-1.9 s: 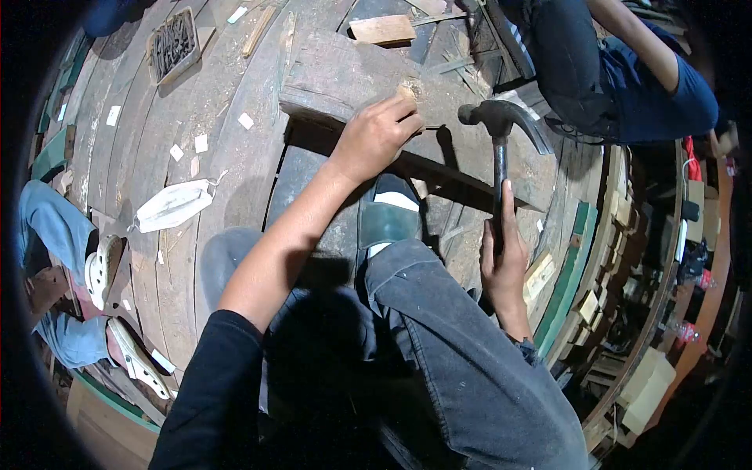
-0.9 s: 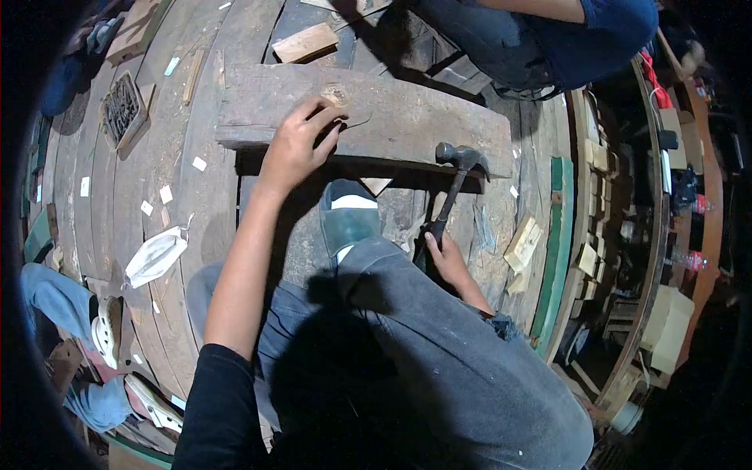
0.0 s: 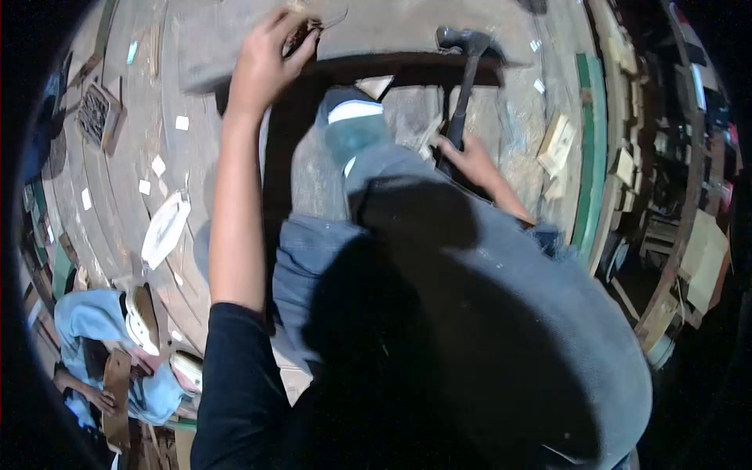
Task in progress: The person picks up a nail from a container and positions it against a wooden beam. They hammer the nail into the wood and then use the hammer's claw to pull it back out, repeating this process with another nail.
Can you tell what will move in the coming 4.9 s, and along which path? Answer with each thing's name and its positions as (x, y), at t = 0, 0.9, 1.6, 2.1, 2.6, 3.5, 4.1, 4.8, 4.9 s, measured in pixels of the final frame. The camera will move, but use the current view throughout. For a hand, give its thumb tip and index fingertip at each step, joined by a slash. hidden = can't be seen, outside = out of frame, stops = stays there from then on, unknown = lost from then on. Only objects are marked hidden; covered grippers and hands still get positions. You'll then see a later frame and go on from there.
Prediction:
claw hammer with black grip: (465, 92) (471, 84) (472, 79) (471, 80) (471, 81) (469, 86) (480, 83) stops
bent metal nail: (334, 22) (301, 37) (290, 24) (297, 27) (299, 29) (353, 39) stops
left hand: (315, 33)/(316, 16) (280, 44)/(274, 29) (283, 19)/(275, 5) (288, 20)/(281, 8) (290, 22)/(279, 15) (327, 46)/(316, 28) (337, 39)/(327, 25) stops
right hand: (439, 144)/(445, 137) (438, 139)/(442, 130) (438, 140)/(442, 132) (438, 139)/(441, 131) (438, 139)/(442, 133) (437, 139)/(441, 132) (452, 139)/(452, 133) (458, 139)/(462, 139) (458, 139)/(462, 138)

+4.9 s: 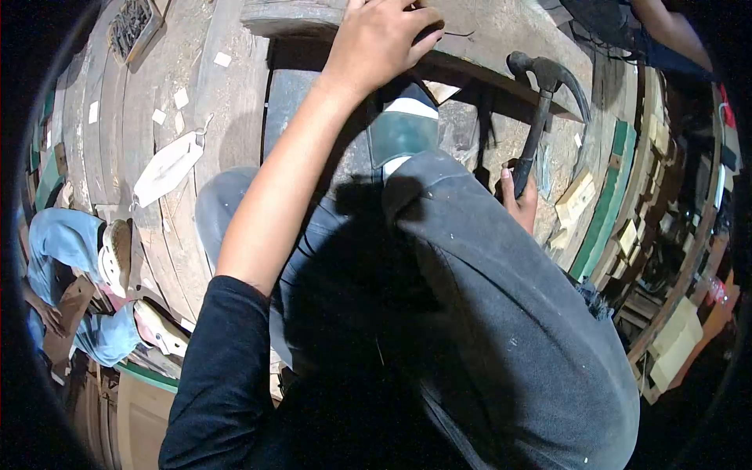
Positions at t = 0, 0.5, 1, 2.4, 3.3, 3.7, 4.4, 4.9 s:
claw hammer with black grip: (537, 125) (542, 123) (540, 124) (547, 98) (585, 103) (586, 110) (599, 106) (610, 116)
right hand: (503, 171)/(505, 171) (509, 173)/(510, 173) (507, 173)/(508, 172) (525, 167)/(525, 171) (531, 173)/(530, 172) (532, 175)/(531, 175) (552, 173)/(545, 175) (546, 175)/(548, 172)

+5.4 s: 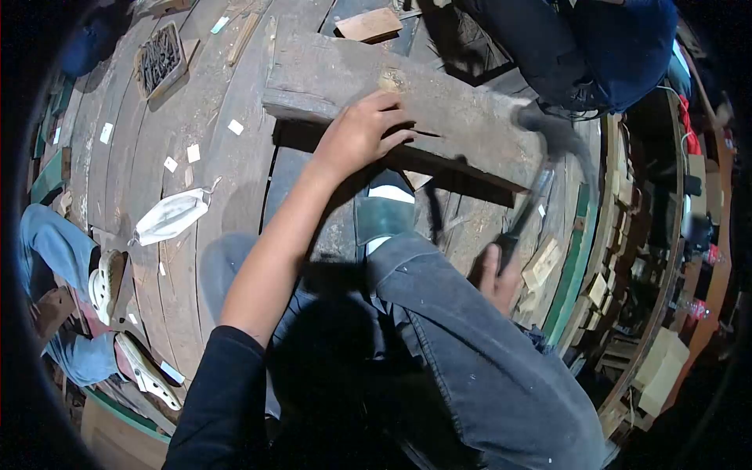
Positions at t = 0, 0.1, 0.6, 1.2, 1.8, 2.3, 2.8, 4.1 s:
claw hammer with black grip: (535, 192) (480, 183) (542, 191) (492, 176) (485, 175) (479, 174) (507, 162) (487, 167)
bent metal nail: (427, 134) (424, 136) (425, 137) (415, 125) stops
left hand: (410, 132)/(411, 116) (414, 127)/(415, 106) (406, 141)/(405, 122) (401, 125)/(399, 110) stops
right hand: (486, 246)/(491, 237) (475, 245)/(481, 239) (505, 251)/(506, 251) (473, 241)/(476, 244) (470, 236)/(472, 239) (465, 239)/(468, 243) (472, 227)/(472, 231) (473, 231)/(478, 234)

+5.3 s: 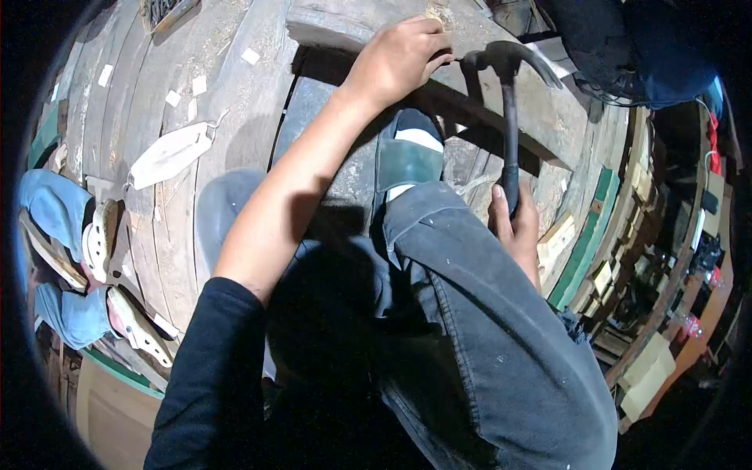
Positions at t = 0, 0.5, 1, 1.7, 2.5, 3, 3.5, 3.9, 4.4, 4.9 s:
claw hammer with black grip: (511, 123) (532, 121) (523, 126) (545, 125) (565, 138) (549, 126) (539, 128) (531, 137) (536, 127) (569, 134)
bent metal nail: (457, 59) (463, 59) (464, 63) stops
right hand: (501, 186)/(507, 184) (510, 194)/(518, 192) (506, 195)/(511, 195) (513, 191)/(515, 191) (518, 202)/(522, 203) (516, 197)/(521, 200) (510, 194)/(514, 195) (502, 201)/(509, 198) (510, 192)/(512, 193) (523, 193)/(526, 192)

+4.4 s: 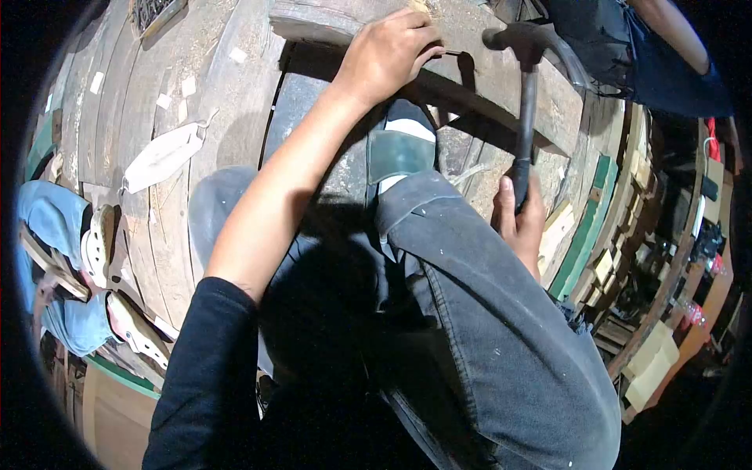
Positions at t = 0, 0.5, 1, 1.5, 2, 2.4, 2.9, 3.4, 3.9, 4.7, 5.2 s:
claw hammer with black grip: (528, 112) (562, 118) (508, 110) (545, 112) (591, 121) (591, 119) (560, 106) (529, 130) (548, 123) (515, 119) (521, 111)
right hand: (503, 179)/(506, 180) (516, 180)/(520, 178) (492, 181)/(499, 176) (515, 180)/(519, 179) (541, 177)/(540, 178) (538, 177)/(537, 183) (528, 175)/(531, 177) (510, 186)/(511, 189) (502, 179)/(507, 178) stops

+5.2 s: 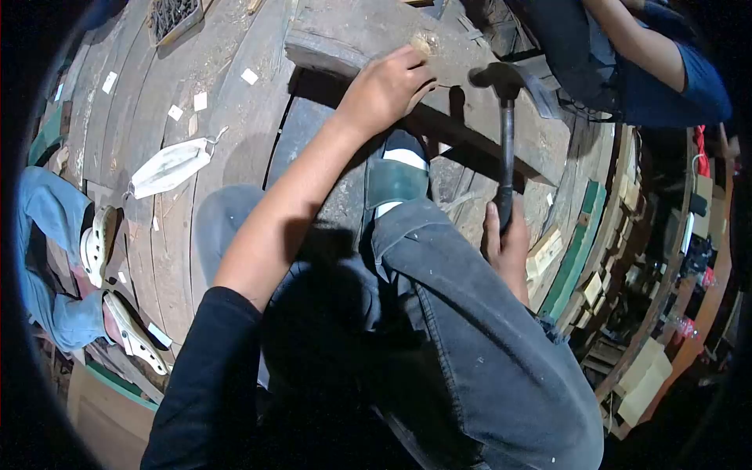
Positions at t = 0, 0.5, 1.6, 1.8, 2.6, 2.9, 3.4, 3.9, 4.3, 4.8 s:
claw hammer with black grip: (508, 143) (504, 173) stops
bent metal nail: (447, 86) (446, 91) (444, 90) (438, 85) (435, 78) (436, 80) (403, 75) (345, 53) (301, 44) (312, 55)
left hand: (433, 85)/(430, 73) (423, 81)/(425, 63) (418, 90)/(418, 74) (413, 76)/(412, 61) (409, 70)/(410, 56) (407, 77)/(410, 60) (373, 80)/(368, 70) (315, 66)/(306, 53) (279, 66)/(271, 62) (294, 79)/(291, 70)
right hand: (488, 205)/(493, 205) (487, 212)/(494, 207) (479, 205)/(477, 203) (480, 205)/(477, 203) (479, 205)/(476, 206) (479, 210)/(475, 211) (482, 215)/(483, 212) (474, 203)/(470, 210) stops

